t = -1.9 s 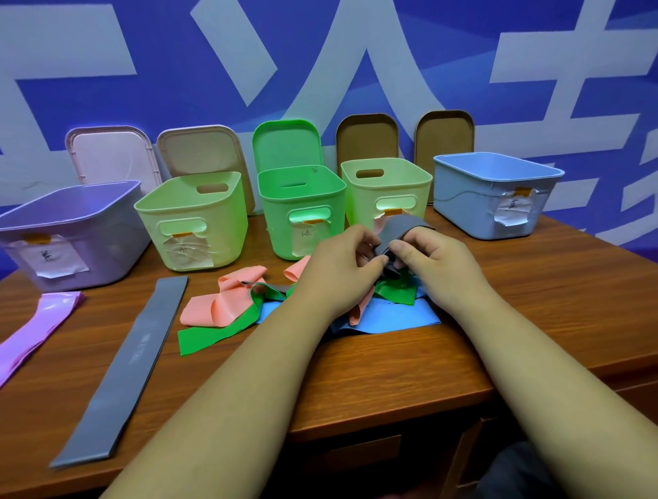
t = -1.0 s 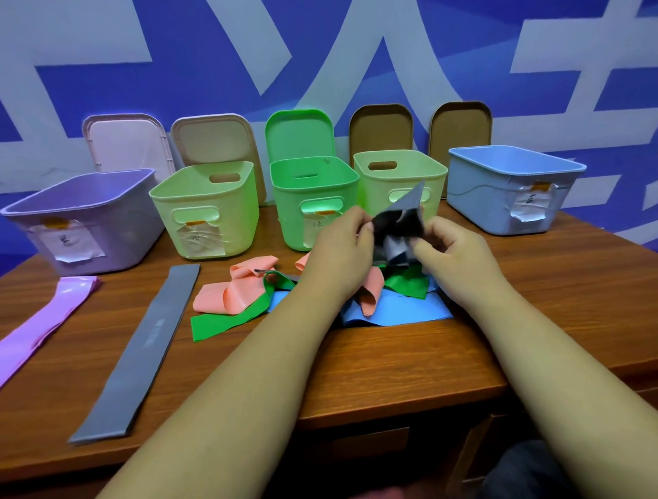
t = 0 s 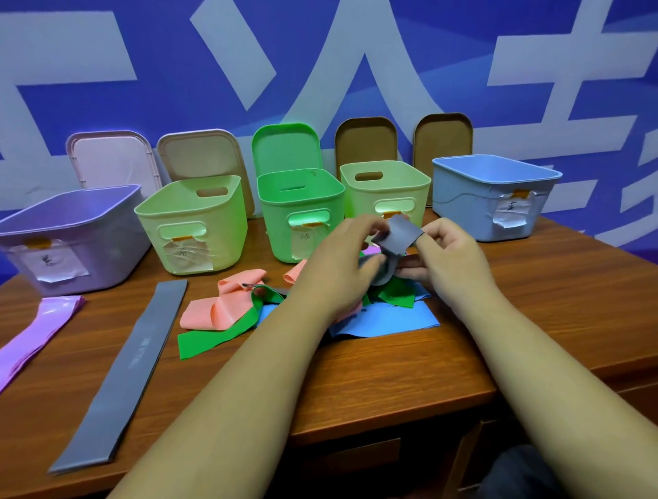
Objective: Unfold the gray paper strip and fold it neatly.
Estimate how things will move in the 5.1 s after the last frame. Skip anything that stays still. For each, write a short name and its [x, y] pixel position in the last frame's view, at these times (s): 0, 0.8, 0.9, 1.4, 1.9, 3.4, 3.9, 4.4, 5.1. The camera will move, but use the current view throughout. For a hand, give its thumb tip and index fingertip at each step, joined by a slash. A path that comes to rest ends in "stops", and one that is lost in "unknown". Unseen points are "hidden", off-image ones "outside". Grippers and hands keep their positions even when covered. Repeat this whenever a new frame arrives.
gray strip: [396, 242] [354, 177] [341, 155] [260, 170] [181, 262] [120, 361] [126, 363] stops
left hand: [379, 255]/[386, 230] [345, 104]/[352, 90] [329, 75]/[335, 63] [189, 41]/[193, 26] [64, 235]/[73, 219] [75, 431]/[66, 434] [83, 447]/[78, 421] [173, 328]/[159, 347] [383, 279]/[366, 264]
right hand: [410, 236]/[413, 243] [390, 195]/[372, 203] [365, 194]/[357, 195] [306, 244]/[316, 261] [273, 260]/[268, 266] [170, 275]/[177, 271] [164, 282]/[178, 276] [237, 250]/[240, 256] [400, 245]/[395, 253]

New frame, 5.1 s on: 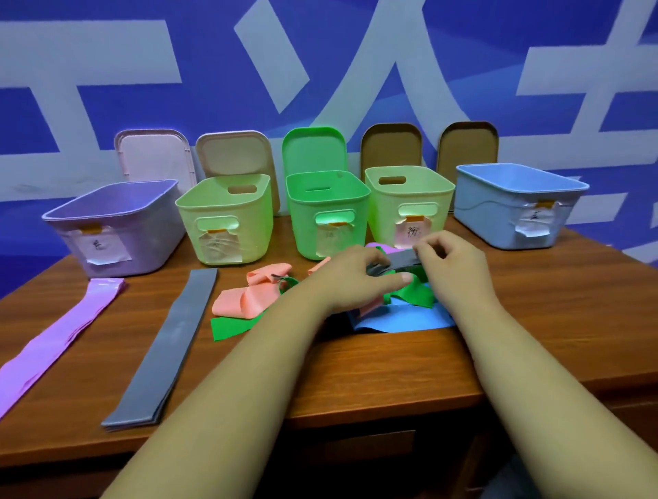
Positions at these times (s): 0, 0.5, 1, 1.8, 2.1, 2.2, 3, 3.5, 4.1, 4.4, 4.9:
gray strip: [399, 260] [398, 260] [399, 256] [391, 254] [397, 253] [399, 251] [395, 226] [404, 243] [415, 248] [415, 245] [379, 209]
left hand: [406, 279]/[389, 264] [388, 259]/[380, 261] [399, 262]/[388, 250] [385, 260]/[374, 243] [384, 264]/[381, 250] [381, 265]/[382, 249] [380, 222]/[378, 218] [368, 217]/[375, 208] [402, 266]/[406, 238] [400, 256]/[403, 248] [384, 137]/[387, 130]
right hand: [422, 247]/[418, 255] [419, 261]/[413, 253] [417, 246]/[429, 248] [404, 255]/[403, 265] [404, 256]/[409, 264] [405, 258]/[409, 265] [396, 258]/[389, 255] [457, 242]/[439, 243] [447, 235]/[432, 238] [446, 234]/[430, 239] [401, 219]/[390, 226]

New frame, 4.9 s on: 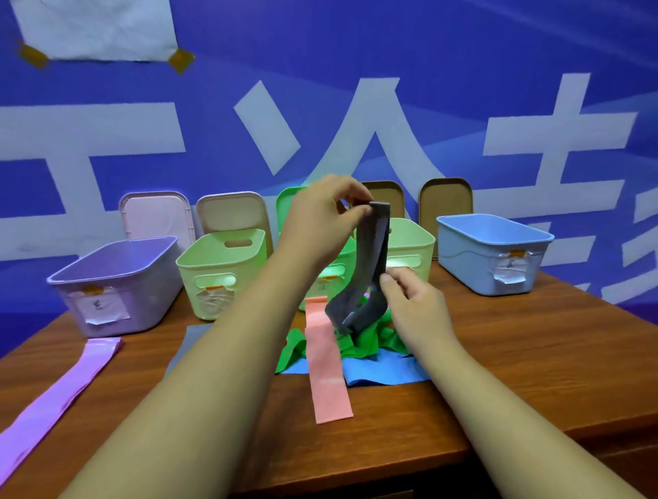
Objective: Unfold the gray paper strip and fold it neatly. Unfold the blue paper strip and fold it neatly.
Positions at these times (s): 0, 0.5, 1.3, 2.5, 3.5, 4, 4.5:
gray strip: [365, 270] [334, 229] [235, 294] [159, 394] [167, 411] stops
left hand: [366, 208]/[368, 202] [318, 135]/[318, 128] [172, 253]/[172, 254] [119, 462]/[114, 456] [182, 383]/[173, 393] [347, 306]/[351, 309] [358, 336]/[381, 315]
right hand: [386, 276]/[376, 283] [340, 272]/[343, 290] [316, 308]/[319, 295] [208, 308]/[199, 300] [226, 304]/[227, 308] [379, 296]/[376, 303] [399, 323]/[396, 325]

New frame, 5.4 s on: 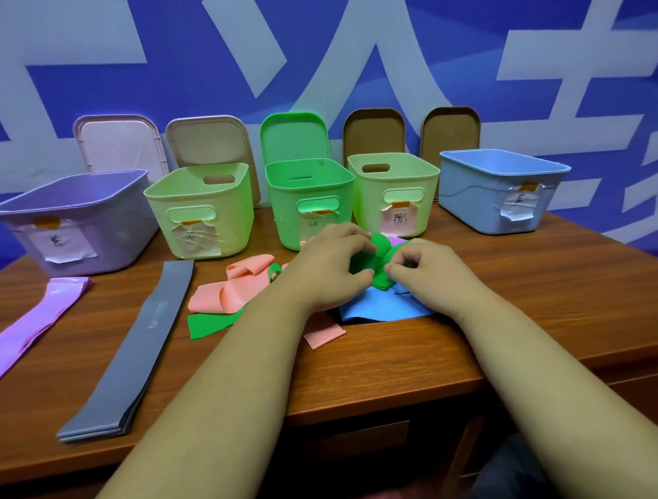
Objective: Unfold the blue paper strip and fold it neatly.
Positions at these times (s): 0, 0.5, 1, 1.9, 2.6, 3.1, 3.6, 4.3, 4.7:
purple strip: [395, 241] [385, 239] [386, 227] [368, 225] [368, 229] [369, 226] [371, 227] [371, 221] [367, 214]
green strip: [376, 259] [390, 255] [389, 251] [382, 261] stops
left hand: [369, 271]/[373, 250] [368, 251]/[366, 246] [361, 245]/[354, 241] [359, 227]/[357, 213] [365, 229]/[372, 212] [371, 228]/[373, 213] [369, 232]/[372, 208] [371, 230]/[374, 213] [372, 231]/[376, 224]
right hand: [389, 268]/[396, 278] [409, 224]/[419, 245] [404, 223]/[402, 217] [370, 231]/[364, 214] [377, 219]/[374, 227] [375, 224]/[373, 227] [380, 222]/[373, 224] [379, 227]/[374, 228] [379, 227]/[380, 231]

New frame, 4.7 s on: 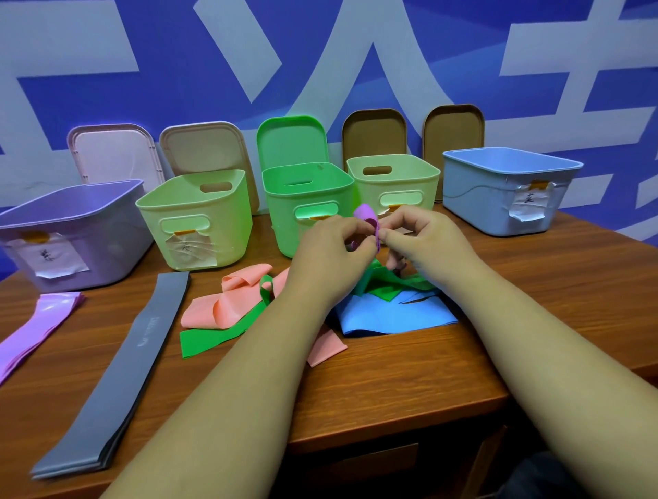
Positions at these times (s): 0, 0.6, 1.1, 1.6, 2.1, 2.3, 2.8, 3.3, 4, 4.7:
purple strip: [367, 219] [368, 212] [371, 200] [394, 241] [386, 249] [386, 251] [379, 242] [369, 175] [280, 164] [216, 217]
left hand: [372, 237]/[377, 229] [336, 220]/[337, 220] [312, 205]/[317, 204] [366, 225]/[364, 236] [374, 223]/[383, 213] [371, 221]/[379, 217] [368, 210]/[377, 206] [353, 107]/[360, 104] [217, 10]/outside [124, 78]/[140, 74]
right hand: [381, 233]/[381, 237] [405, 233]/[407, 227] [418, 220]/[427, 192] [403, 215]/[402, 210] [378, 230]/[383, 237] [386, 235]/[381, 238] [385, 223]/[382, 211] [359, 185]/[358, 192] [296, 225]/[291, 213] [256, 283]/[254, 276]

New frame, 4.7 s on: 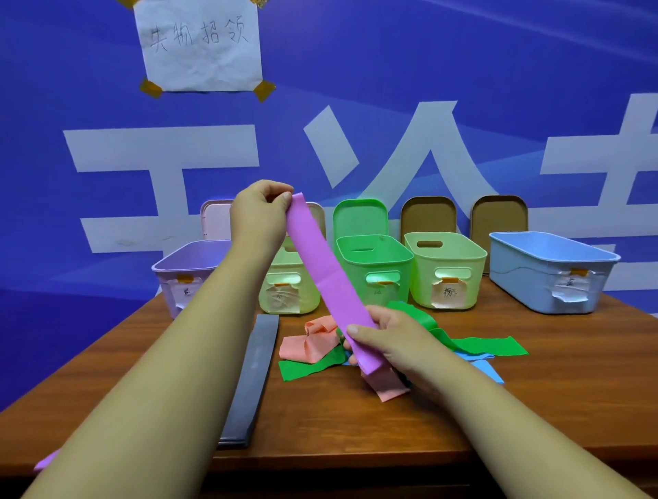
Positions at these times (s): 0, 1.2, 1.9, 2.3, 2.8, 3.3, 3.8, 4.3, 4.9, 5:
purple strip: [333, 283] [147, 371] [134, 390] [164, 366] stops
blue strip: [485, 368] [485, 368] [485, 368] [485, 368] [485, 368] [485, 368] [485, 368] [446, 368] [417, 336] [419, 339]
green strip: [452, 337] [452, 337] [452, 337] [452, 337] [452, 337] [400, 326] [404, 328] [413, 314] stops
left hand: [284, 193]/[291, 190] [82, 428]/[69, 434] [79, 447]/[55, 463] [155, 368]/[148, 384] [368, 306]/[365, 312] [379, 317]/[379, 312] [355, 317]/[360, 313] [426, 368]/[420, 353] [403, 332]/[401, 313] [400, 332]/[398, 314]
right hand: [348, 330]/[344, 325] [212, 305]/[210, 300] [183, 324]/[187, 311] [227, 320]/[223, 324] [403, 306]/[401, 310] [419, 318]/[414, 318] [420, 318]/[420, 311] [456, 324]/[442, 324] [428, 323]/[422, 329] [424, 326]/[422, 332]

